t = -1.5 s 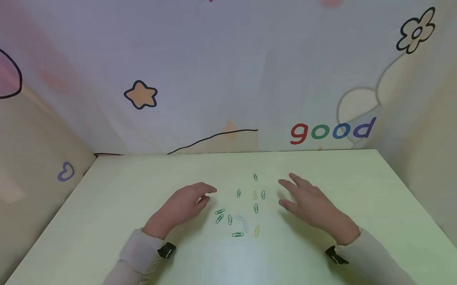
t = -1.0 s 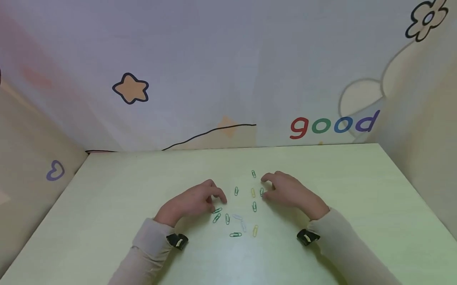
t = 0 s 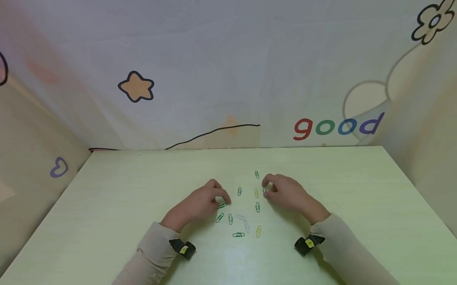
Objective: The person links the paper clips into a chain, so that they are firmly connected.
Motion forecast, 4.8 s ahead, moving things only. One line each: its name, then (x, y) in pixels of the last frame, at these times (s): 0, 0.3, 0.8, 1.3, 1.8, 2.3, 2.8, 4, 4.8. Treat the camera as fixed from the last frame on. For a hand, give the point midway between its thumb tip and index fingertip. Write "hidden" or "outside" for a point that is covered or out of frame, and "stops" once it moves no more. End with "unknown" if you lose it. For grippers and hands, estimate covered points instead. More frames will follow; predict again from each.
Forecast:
green paper clip: (265, 192) (265, 192) (265, 191) (266, 190) (266, 190) (266, 190) (266, 190) (255, 191) (248, 181)
green paper clip: (222, 206) (223, 204) (222, 203) hidden hidden hidden hidden (227, 191) (243, 178)
left hand: (226, 199) (227, 199) (224, 199) (221, 200) (221, 201) (220, 204) (220, 203) (227, 190) (240, 181)
right hand: (264, 187) (264, 188) (264, 188) (264, 187) (264, 187) (264, 187) (264, 187) (259, 189) (254, 180)

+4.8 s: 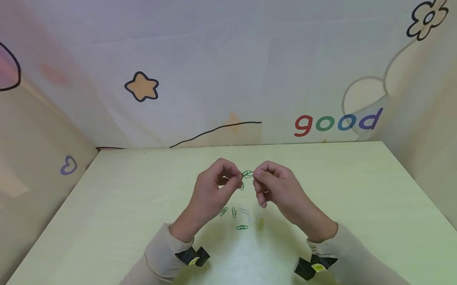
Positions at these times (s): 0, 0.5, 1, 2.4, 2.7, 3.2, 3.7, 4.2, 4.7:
green paper clip: (249, 175) (249, 175) (254, 171) (255, 189) (257, 187) (257, 187) (260, 191) hidden hidden
green paper clip: (245, 173) (246, 174) (245, 175) (252, 177) (255, 175) (254, 176) (256, 177) (248, 184) (244, 186)
green paper clip: (224, 211) (224, 211) (224, 211) (224, 211) (224, 211) (221, 211) (228, 190) (238, 189) (241, 192)
left hand: (242, 175) (241, 178) (239, 179) (237, 189) (227, 205) (224, 205) (232, 187) (240, 176) (240, 176)
right hand: (256, 175) (256, 175) (261, 172) (255, 181) (258, 179) (258, 181) (260, 181) (254, 185) (251, 186)

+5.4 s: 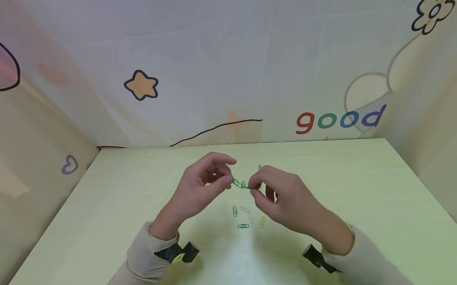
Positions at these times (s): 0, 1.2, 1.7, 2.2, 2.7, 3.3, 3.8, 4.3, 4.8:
green paper clip: hidden (283, 187) (281, 149) (291, 150) (286, 153) (280, 165) (282, 169) (278, 170) (281, 166)
green paper clip: (246, 188) (279, 178) (285, 140) (293, 140) (287, 144) (280, 153) (279, 156) (278, 160) (283, 159)
green paper clip: (237, 183) (274, 161) (286, 124) (293, 125) (289, 128) (276, 136) (271, 142) (269, 145) (274, 144)
green paper clip: (243, 184) (243, 184) (243, 184) (246, 184) (254, 169) (269, 140) (266, 137) (264, 139) (268, 133)
left hand: (235, 170) (274, 151) (246, 170) (245, 181) (245, 178) (260, 150) (261, 147) (261, 147) (263, 140)
right hand: (252, 187) (276, 169) (286, 132) (293, 132) (289, 134) (277, 140) (273, 143) (270, 144) (276, 143)

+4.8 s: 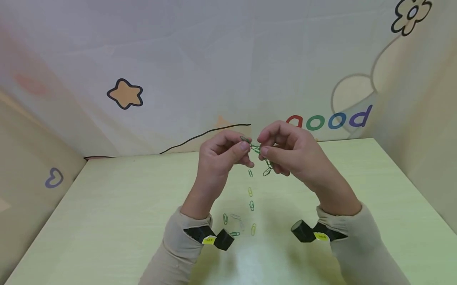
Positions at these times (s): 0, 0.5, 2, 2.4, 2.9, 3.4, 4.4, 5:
green paper clip: (266, 172) hidden (282, 167) (275, 170) (273, 172) (279, 169) (275, 173) (261, 173)
green paper clip: (268, 164) hidden (281, 159) (275, 161) (274, 163) (281, 159) (275, 165) (270, 170)
green paper clip: (257, 150) hidden (282, 150) (276, 152) (276, 153) (283, 149) (276, 155) hidden
green paper clip: (246, 141) (255, 149) (282, 134) (273, 137) (273, 137) (282, 132) (275, 140) (259, 150)
green paper clip: (251, 173) (251, 173) (250, 172) hidden hidden hidden (239, 161) (250, 148)
left hand: (248, 146) (253, 148) (252, 172) (246, 179) (247, 179) (245, 182) (242, 157) (247, 141)
right hand: (261, 148) (256, 149) (283, 142) (278, 145) (279, 145) (285, 140) (276, 144) (263, 153)

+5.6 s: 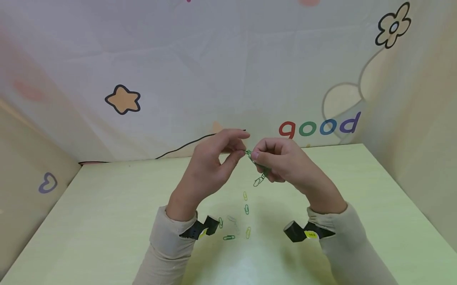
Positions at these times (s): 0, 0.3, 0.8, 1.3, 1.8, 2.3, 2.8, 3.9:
green paper clip: (258, 182) (262, 181) (261, 182) (240, 172) (256, 168) (271, 167) (266, 178) (269, 191)
green paper clip: (264, 176) (265, 174) (267, 176) (247, 171) (260, 171) (276, 162) (269, 173) (271, 184)
green paper clip: hidden hidden hidden (252, 165) (265, 167) (280, 158) (272, 168) (273, 179)
green paper clip: (251, 155) (253, 153) (253, 156) (260, 159) (268, 161) (282, 151) (274, 159) (270, 170)
green paper clip: (247, 152) (248, 152) (248, 151) (250, 151) (264, 149) (280, 138) (269, 146) (257, 162)
green paper clip: (246, 210) (246, 210) (246, 210) (246, 210) (246, 210) (250, 197) (255, 184) (245, 156)
left hand: (247, 145) (246, 144) (242, 147) (249, 149) (250, 166) (248, 203) (251, 183) (239, 158)
right hand: (256, 159) (257, 158) (258, 161) (254, 154) (267, 155) (282, 146) (273, 152) (263, 162)

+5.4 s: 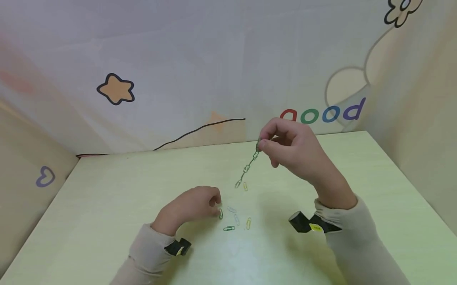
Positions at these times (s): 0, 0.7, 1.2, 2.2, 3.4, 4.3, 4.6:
green paper clip: (238, 184) (233, 185) (239, 187) (273, 189) (229, 197) (237, 197) (241, 200)
green paper clip: (242, 177) (239, 179) (245, 180) (269, 182) (233, 192) (236, 190) (240, 194)
green paper clip: (246, 169) (244, 173) (248, 172) (264, 175) (237, 183) (235, 182) (235, 188)
green paper clip: (251, 162) (248, 165) (250, 166) (261, 168) (240, 173) (234, 174) (228, 181)
green paper clip: (255, 156) (252, 158) (253, 159) (258, 158) (243, 164) (236, 165) (226, 173)
green paper clip: (258, 146) (255, 147) (254, 148) (256, 147) (230, 152) (231, 157) (223, 164)
green paper clip: (221, 214) hidden hidden hidden (223, 152) stops
left hand: (222, 204) (221, 210) (221, 208) (223, 201) (224, 147) (225, 141) (226, 140)
right hand: (261, 145) (259, 146) (259, 148) (261, 146) (236, 149) (239, 154) (241, 155)

